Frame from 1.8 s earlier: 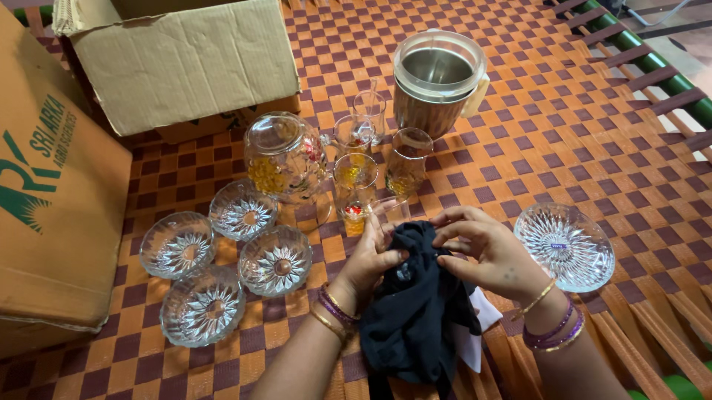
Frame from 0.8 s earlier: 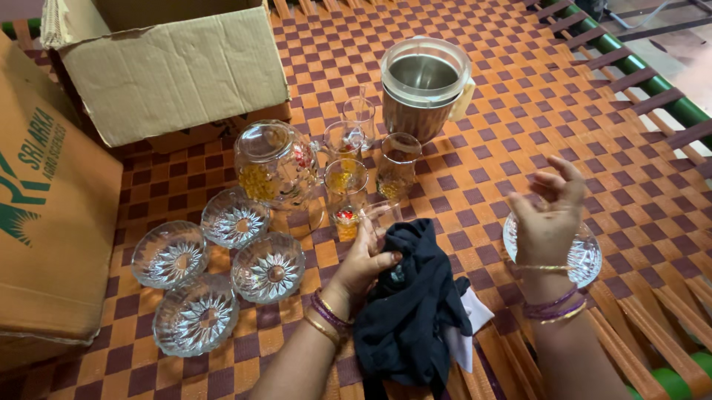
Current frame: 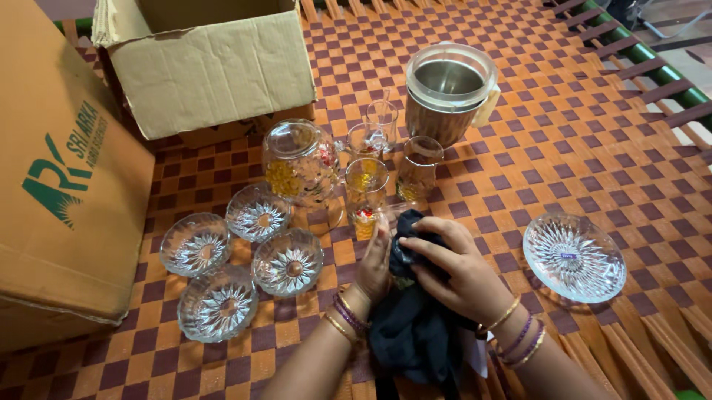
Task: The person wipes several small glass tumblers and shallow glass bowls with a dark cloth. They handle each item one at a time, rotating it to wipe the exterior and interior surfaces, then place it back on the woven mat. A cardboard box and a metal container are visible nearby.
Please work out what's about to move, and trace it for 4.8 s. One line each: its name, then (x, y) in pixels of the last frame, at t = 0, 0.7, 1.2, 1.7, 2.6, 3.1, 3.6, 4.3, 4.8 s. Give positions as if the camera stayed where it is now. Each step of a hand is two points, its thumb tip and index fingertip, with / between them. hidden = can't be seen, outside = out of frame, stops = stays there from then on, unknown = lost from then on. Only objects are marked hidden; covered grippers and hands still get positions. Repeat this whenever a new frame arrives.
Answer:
dark cloth: (414, 313) (415, 308) (406, 307) (415, 305) (432, 309) (420, 318) (424, 317) (425, 312) (422, 318)
floral glass tumbler: (395, 222) (376, 224) (365, 213) (394, 215) (419, 240) (395, 234) (414, 230) (415, 230) (409, 233)
left hand: (380, 224)/(408, 210) (349, 212)/(369, 189) (333, 205)/(354, 184) (384, 221)/(381, 185) (431, 234)/(419, 208) (381, 214)/(391, 193) (391, 217)/(400, 188) (409, 222)/(413, 196) (413, 238)/(411, 200)
right hand: (416, 269)/(405, 240) (421, 256)/(414, 218) (418, 269)/(393, 254) (438, 256)/(416, 235) (450, 239)/(438, 217) (407, 298)/(417, 212) (413, 282)/(428, 210) (410, 273)/(439, 200) (414, 270)/(413, 227)

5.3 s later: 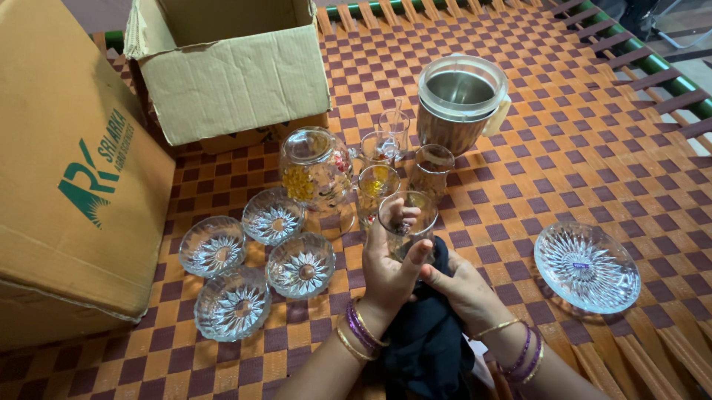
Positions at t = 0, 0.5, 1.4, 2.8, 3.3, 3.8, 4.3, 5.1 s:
dark cloth: (426, 324) (429, 321) (429, 321) (439, 303) (431, 308) (437, 304) (435, 306) (433, 309)
floral glass tumbler: (408, 231) (400, 226) (422, 266) (416, 231) (412, 228) (422, 224) (419, 228) (420, 233)
left hand: (428, 244)/(399, 200) (394, 229)/(389, 194) (410, 256)/(434, 227) (441, 247)/(399, 197) (414, 219)/(391, 200) (430, 250)/(408, 189) (430, 238)/(400, 195) (408, 213)/(399, 210)
right hand: (425, 266)/(415, 252) (427, 260)/(430, 243) (429, 278)/(417, 250) (460, 251)/(459, 228) (432, 270)/(439, 231) (455, 255)/(454, 232) (445, 265)/(451, 232) (443, 267)/(446, 244)

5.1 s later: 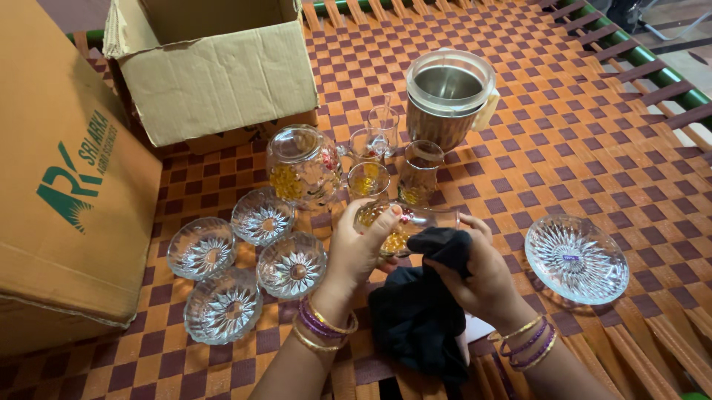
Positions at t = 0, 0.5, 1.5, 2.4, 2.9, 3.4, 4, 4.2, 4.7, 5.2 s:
dark cloth: (423, 306) (428, 300) (424, 299) (471, 284) (439, 305) (447, 312) (441, 315) (439, 316) (443, 311) (448, 307)
floral glass tumbler: (407, 229) (408, 228) (398, 237) (432, 237) (420, 252) (439, 260) (419, 243) (421, 237) (484, 200) (492, 193)
left hand: (394, 209)/(386, 206) (401, 212)/(377, 195) (481, 315)/(459, 265) (452, 274)/(430, 218) (440, 264)/(413, 216) (448, 267)/(429, 229) (441, 253)/(402, 217) (439, 257)/(404, 214) (448, 272)/(413, 212) (446, 275)/(439, 229)
right hand: (431, 263)/(433, 240) (442, 256)/(454, 219) (442, 259)/(453, 221) (521, 201)/(512, 193) (446, 237)/(427, 216) (449, 225)/(431, 219) (437, 261)/(438, 205) (423, 275)/(429, 213) (479, 205)/(506, 184) (476, 204)/(517, 191)

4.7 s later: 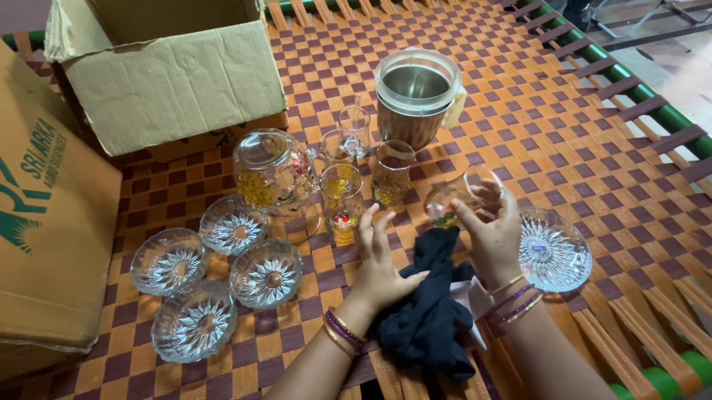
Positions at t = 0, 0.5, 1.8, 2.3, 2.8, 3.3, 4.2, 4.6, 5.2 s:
dark cloth: (423, 311) (427, 308) (413, 312) (419, 315) (420, 300) (396, 304) (412, 303) (414, 305) (422, 304)
floral glass tumbler: (458, 200) (465, 193) (437, 160) stops
floral glass tumbler: (392, 173) (392, 173) (392, 173) (402, 225) (389, 233) (382, 215) (392, 238) (392, 239) (394, 246)
left hand: (426, 272)/(390, 214) (424, 275)/(416, 230) (414, 268)/(393, 218) (417, 258)/(371, 209) (391, 242)/(382, 216) (367, 231)/(382, 219) (405, 254)/(390, 219) (384, 245)/(383, 211) (405, 258)/(397, 216)
right hand: (453, 205)/(478, 183) (450, 204)/(488, 189) (385, 194)/(400, 149) (417, 224)/(419, 210) (435, 235)/(443, 202) (379, 263)/(361, 246) (404, 238)/(401, 218) (412, 230)/(415, 211) (418, 230)/(419, 215)

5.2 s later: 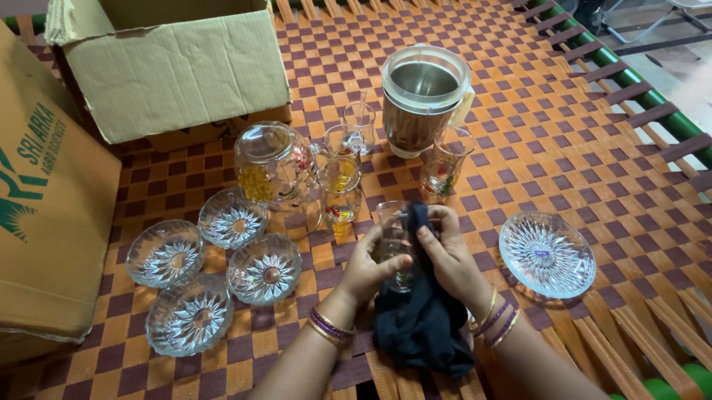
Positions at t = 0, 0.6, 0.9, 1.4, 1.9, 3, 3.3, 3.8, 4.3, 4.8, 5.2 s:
dark cloth: (423, 306) (414, 321) (419, 316) (414, 326) (422, 319) (424, 325) stops
floral glass tumbler: (396, 246) (390, 239) (390, 243) (390, 234) (388, 242) (389, 246) (385, 233) stops
left hand: (407, 258)/(400, 216) (380, 238)/(391, 212) (390, 246)/(391, 214) (372, 235)/(388, 213) (378, 242)/(393, 214) (376, 230)/(383, 210) (366, 223)/(379, 207) (385, 230)/(398, 220) (382, 223)/(394, 219) stops
right hand: (421, 231)/(422, 215) (400, 256)/(397, 239) (417, 239)/(410, 222) (399, 264)/(396, 242) (412, 253)/(412, 228) (412, 254)/(419, 244) (387, 287)/(408, 251) (402, 280)/(421, 247) (404, 287)/(417, 248) (404, 285)/(412, 247) (398, 288)/(413, 252)

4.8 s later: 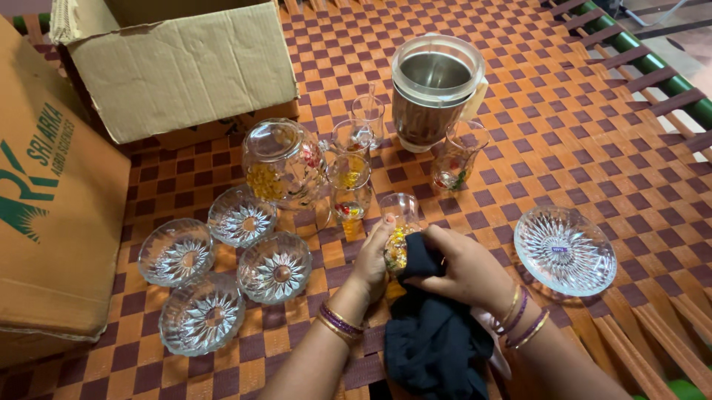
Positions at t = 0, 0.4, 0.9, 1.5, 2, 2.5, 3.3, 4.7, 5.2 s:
dark cloth: (434, 322) (433, 324) (436, 324) (435, 325) (432, 323) (434, 323) (441, 297) (434, 295) (428, 301)
floral glass tumbler: (399, 231) (399, 231) (402, 234) (399, 233) (397, 229) (402, 237) (418, 245) (414, 222) (405, 229)
left hand: (389, 219)/(405, 215) (388, 220)/(403, 214) (389, 219)/(405, 215) (389, 220)/(405, 215) (387, 220)/(402, 218) (392, 222)/(403, 212) (411, 244)/(409, 211) (405, 244)/(386, 193) (391, 226)/(388, 206)
right hand: (414, 282)/(423, 244) (409, 286)/(424, 249) (425, 285)/(423, 244) (417, 284)/(422, 243) (401, 284)/(425, 245) (443, 271)/(428, 244) (446, 232)/(450, 222) (447, 244)/(434, 223) (436, 269)/(425, 232)

